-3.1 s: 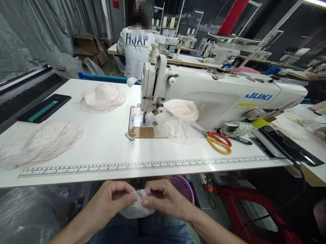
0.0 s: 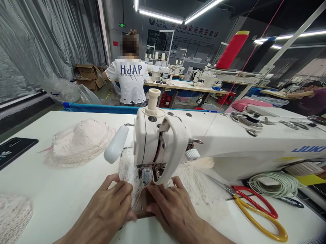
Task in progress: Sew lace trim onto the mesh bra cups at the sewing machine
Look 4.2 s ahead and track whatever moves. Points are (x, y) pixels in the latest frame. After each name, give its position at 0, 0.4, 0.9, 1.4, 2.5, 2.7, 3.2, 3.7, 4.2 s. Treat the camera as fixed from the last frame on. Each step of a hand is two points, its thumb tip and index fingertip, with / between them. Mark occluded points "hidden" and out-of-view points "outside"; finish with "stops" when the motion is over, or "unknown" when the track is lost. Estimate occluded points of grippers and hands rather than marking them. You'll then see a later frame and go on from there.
left hand: (138, 200)/(129, 206) (131, 186)/(137, 190) (137, 191)/(144, 183) (140, 196)/(143, 183) (131, 214)/(130, 215) (130, 216)/(131, 210) (130, 214)/(132, 210) (133, 212)/(131, 214) (132, 199)/(130, 200)
right hand: (147, 204)/(146, 190) (144, 205)/(142, 188) (145, 205)/(144, 192) (144, 209)/(142, 192) (146, 209)/(142, 194) (146, 211)/(143, 196) (143, 216)/(141, 197) (143, 211)/(142, 197) (143, 203)/(142, 188)

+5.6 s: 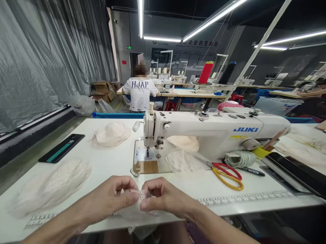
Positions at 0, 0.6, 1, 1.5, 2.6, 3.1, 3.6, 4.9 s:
white lace and mesh bra cup: (137, 211) (147, 198) (151, 164) (135, 188) (131, 180) (131, 164) (126, 159) (130, 149)
left hand: (142, 190)/(136, 197) (149, 166)/(141, 169) (141, 152)/(135, 159) (141, 165)/(144, 165) (141, 163)/(138, 167) unknown
right hand: (140, 206)/(146, 202) (166, 204)/(165, 199) (168, 169)/(166, 174) (170, 171)/(159, 169) (150, 172)/(150, 172) (154, 163)/(149, 164) (154, 162)/(150, 164) (156, 161)/(151, 160)

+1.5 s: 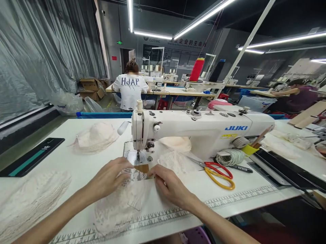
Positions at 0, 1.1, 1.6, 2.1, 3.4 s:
white lace and mesh bra cup: (121, 202) (117, 192) (117, 173) (111, 167) (118, 154)
left hand: (129, 174)/(133, 172) (129, 170)/(127, 175) unknown
right hand: (161, 178)/(149, 176) (139, 180)/(140, 180) (144, 170)/(139, 171) (144, 168)/(140, 170) (146, 167)/(141, 166)

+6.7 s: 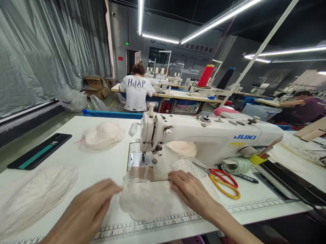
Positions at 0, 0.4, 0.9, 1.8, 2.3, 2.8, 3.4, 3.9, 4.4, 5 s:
white lace and mesh bra cup: (149, 198) (147, 197) (144, 201) outside outside (152, 238) (143, 189) (146, 181) (146, 167) (148, 162)
right hand: (172, 182)/(170, 182) (151, 172)/(151, 171) (156, 183)/(154, 182) (148, 217)/(154, 205) (155, 243)/outside (155, 190)/(159, 194) (146, 185)/(147, 177) (148, 177)/(148, 171) (149, 177)/(149, 167) (153, 168)/(154, 175)

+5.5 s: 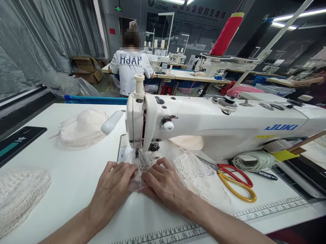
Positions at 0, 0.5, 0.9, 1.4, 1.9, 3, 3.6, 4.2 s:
white lace and mesh bra cup: (139, 169) (139, 171) (137, 171) (138, 170) (135, 166) (132, 153) (132, 151) (125, 156)
left hand: (136, 175)/(137, 175) (132, 179)/(137, 186) (129, 182)/(137, 183) (130, 183)/(139, 182) (135, 187)/(139, 184) (132, 171)/(139, 168) (134, 168)/(139, 166) (108, 172)/(121, 174)
right hand: (141, 182)/(146, 182) (147, 186)/(147, 190) (146, 188)/(147, 193) (142, 195)/(146, 192) (135, 215)/(143, 184) (136, 196)/(142, 175) (137, 187)/(141, 168) (135, 184)/(141, 167)

